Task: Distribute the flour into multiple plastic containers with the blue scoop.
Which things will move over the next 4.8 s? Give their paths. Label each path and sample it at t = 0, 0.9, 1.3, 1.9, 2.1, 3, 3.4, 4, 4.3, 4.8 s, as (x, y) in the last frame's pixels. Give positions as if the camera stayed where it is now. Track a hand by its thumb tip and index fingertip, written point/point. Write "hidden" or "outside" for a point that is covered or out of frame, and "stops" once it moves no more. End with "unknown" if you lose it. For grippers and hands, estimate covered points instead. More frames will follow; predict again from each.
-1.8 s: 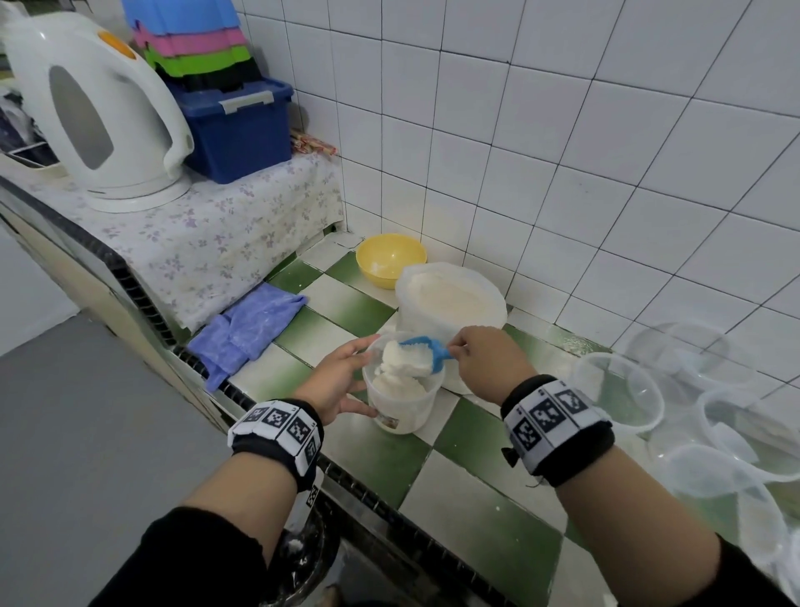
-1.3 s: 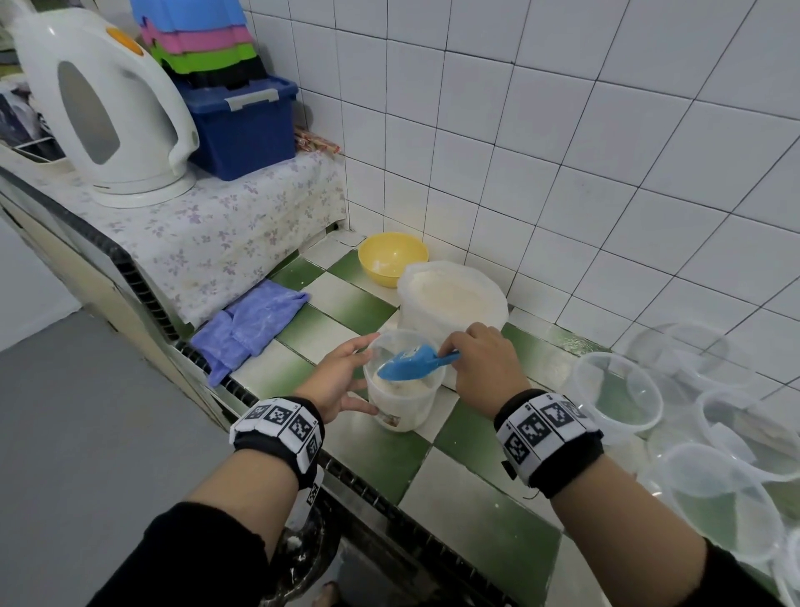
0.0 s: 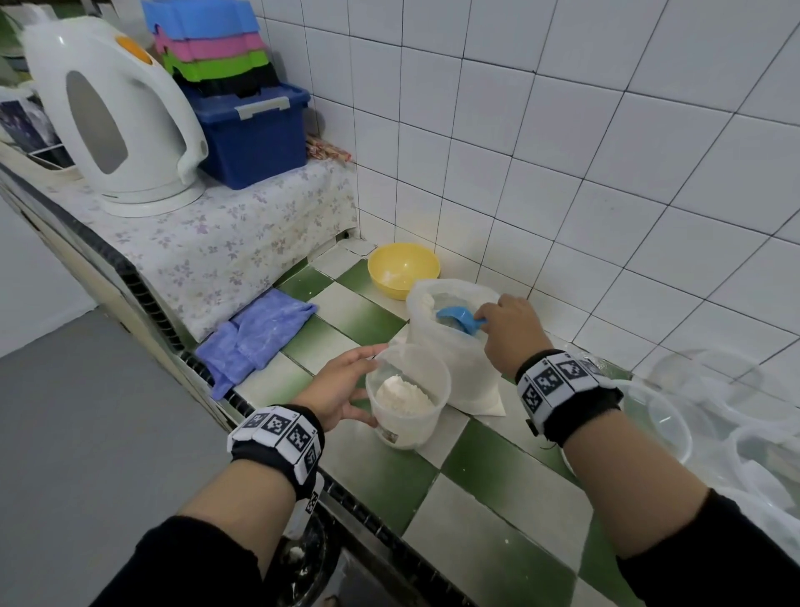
blue plastic scoop: (462, 319) (491, 314) (453, 367) (427, 378) (447, 360) (475, 327) (476, 325) (487, 316) (454, 358) (428, 374)
right hand: (488, 329)/(475, 314) (530, 320)/(520, 326) (488, 359)/(477, 369) (474, 379)/(450, 362) (490, 361)/(470, 357) (511, 333)/(509, 347) (505, 331)/(503, 341) (528, 315)/(516, 322) (492, 345)/(484, 362) (469, 380)/(445, 358)

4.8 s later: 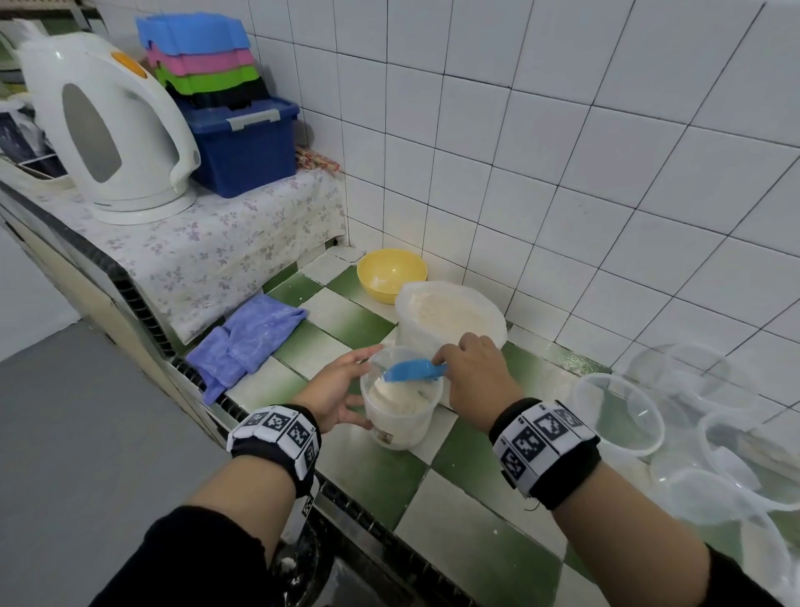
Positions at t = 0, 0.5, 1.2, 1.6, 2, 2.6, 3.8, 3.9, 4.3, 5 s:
blue plastic scoop: (416, 370) (433, 355) (436, 304) (456, 320) (457, 310) (462, 321) (421, 366) (422, 376) (440, 338) (474, 323)
right hand: (456, 375)/(432, 355) (476, 348)/(461, 353) (472, 310)/(454, 295) (486, 316)/(476, 308) (486, 319)/(481, 312) (492, 325)/(488, 336) (464, 364)/(443, 357) (465, 366)/(439, 358) (483, 332)/(467, 337) (495, 328)/(498, 319)

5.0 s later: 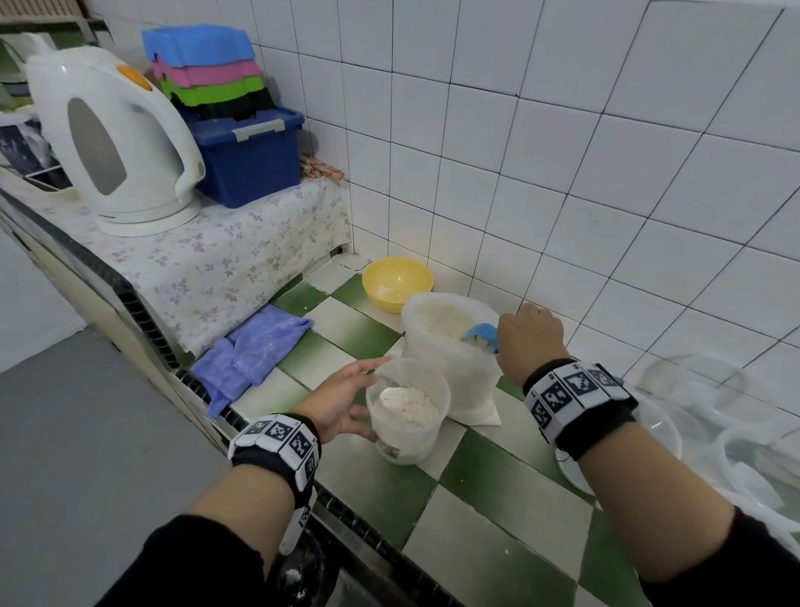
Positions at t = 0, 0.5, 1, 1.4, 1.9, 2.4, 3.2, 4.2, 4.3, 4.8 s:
blue plastic scoop: (482, 335) (479, 338) (480, 330) (465, 344) (422, 393) (418, 398) (489, 321) (470, 335) (473, 337) (486, 324)
right hand: (505, 341)/(507, 331) (509, 350)/(505, 355) (515, 335)/(507, 343) (511, 339)/(493, 346) (458, 396)/(443, 382) (459, 404)/(436, 385) (532, 329)/(518, 322) (499, 344)/(492, 348) (502, 348)/(491, 353) (528, 329)/(511, 330)

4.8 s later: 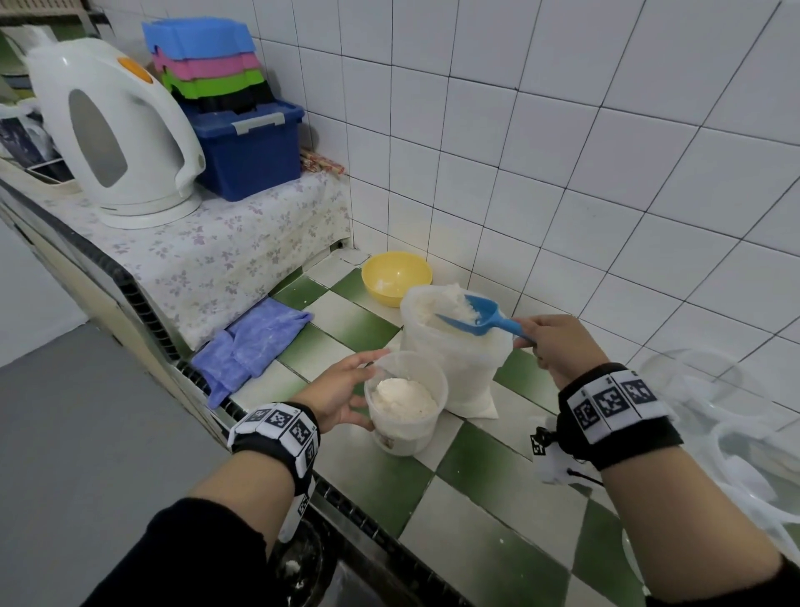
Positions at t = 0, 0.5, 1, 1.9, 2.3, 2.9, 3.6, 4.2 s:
blue plastic scoop: (482, 317) (445, 376) (423, 387) (431, 370) (483, 314) (478, 339) (475, 332) (464, 334)
right hand: (524, 322)/(508, 323) (484, 369)/(466, 375) (470, 424)/(448, 396) (475, 385)/(459, 375) (527, 323)/(510, 318) (506, 340)/(499, 343) (506, 340)/(500, 355) (510, 328)/(496, 337)

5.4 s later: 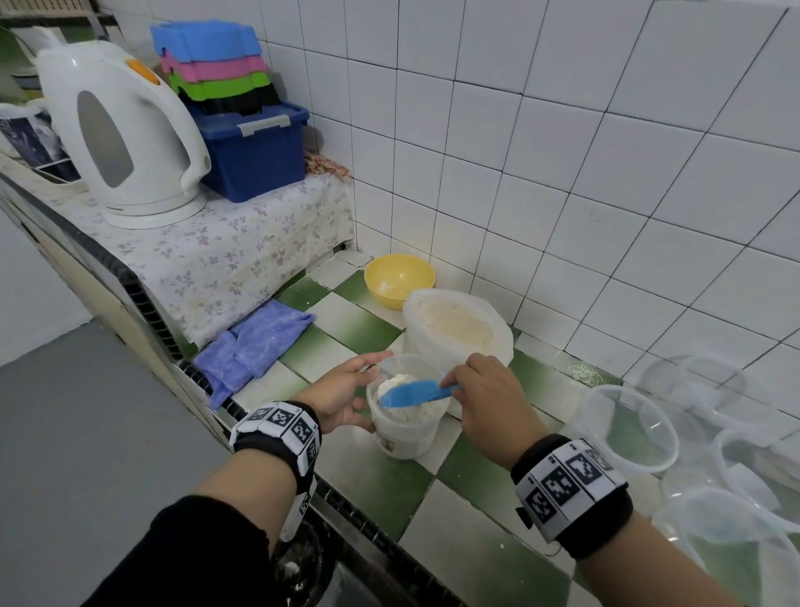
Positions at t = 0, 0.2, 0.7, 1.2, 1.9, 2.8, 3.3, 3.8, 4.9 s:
blue plastic scoop: (419, 393) (431, 367) (477, 318) (453, 327) (481, 327) (446, 368) (482, 329) (478, 344) (485, 348)
left hand: (377, 377)/(392, 362) (376, 377)/(392, 362) (376, 376)/(394, 362) (376, 376)/(394, 361) (377, 375)/(393, 362) (378, 376)/(393, 365) (379, 378)/(392, 364) (377, 379)/(390, 362) (393, 373)/(407, 368)
right hand: (458, 400)/(442, 392) (475, 371)/(459, 369) (519, 330)/(506, 320) (486, 336)/(478, 337) (529, 339)/(510, 338) (494, 379)/(478, 375) (524, 343)/(511, 352) (497, 345)/(499, 345) (453, 416)/(459, 399)

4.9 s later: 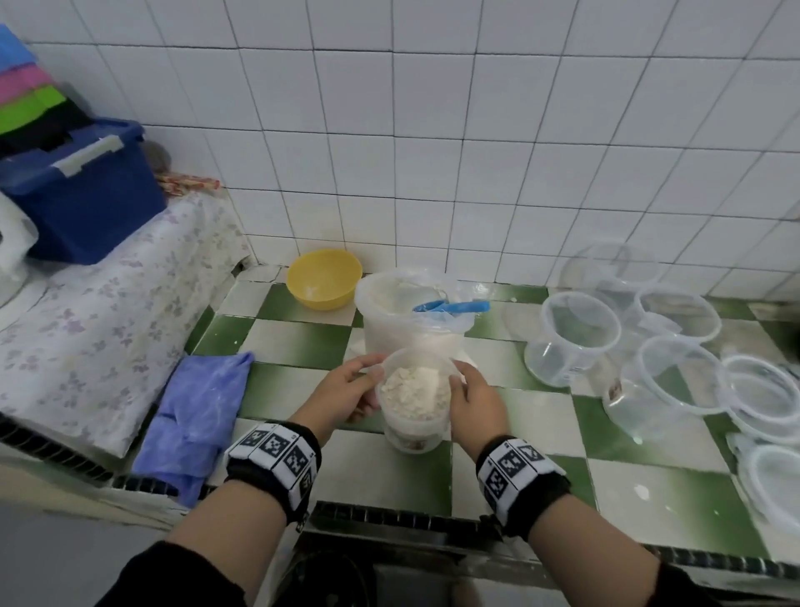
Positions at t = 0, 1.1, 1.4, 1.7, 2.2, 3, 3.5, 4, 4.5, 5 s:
clear round plastic container: (415, 398) (696, 436) stops
clear round plastic container: (664, 387) (664, 387) (673, 370) (700, 360) (665, 314) (412, 403) (417, 397) stops
left hand: (380, 369)/(389, 358) (653, 399)/(642, 387) (661, 374)/(643, 346) (670, 368)/(649, 339) (643, 309)/(621, 298) (374, 368)/(388, 370) (370, 280)/(371, 287) (367, 281)/(372, 277) (351, 294)/(361, 282) (356, 304)/(358, 300)
right hand: (453, 380)/(448, 363) (761, 419)/(754, 413) (724, 378)/(721, 358) (768, 374)/(762, 340) (758, 307)/(737, 266) (449, 382)/(432, 353) (467, 282)/(452, 293) (461, 281)/(441, 277) (479, 300)/(457, 277) (475, 305)/(472, 276)

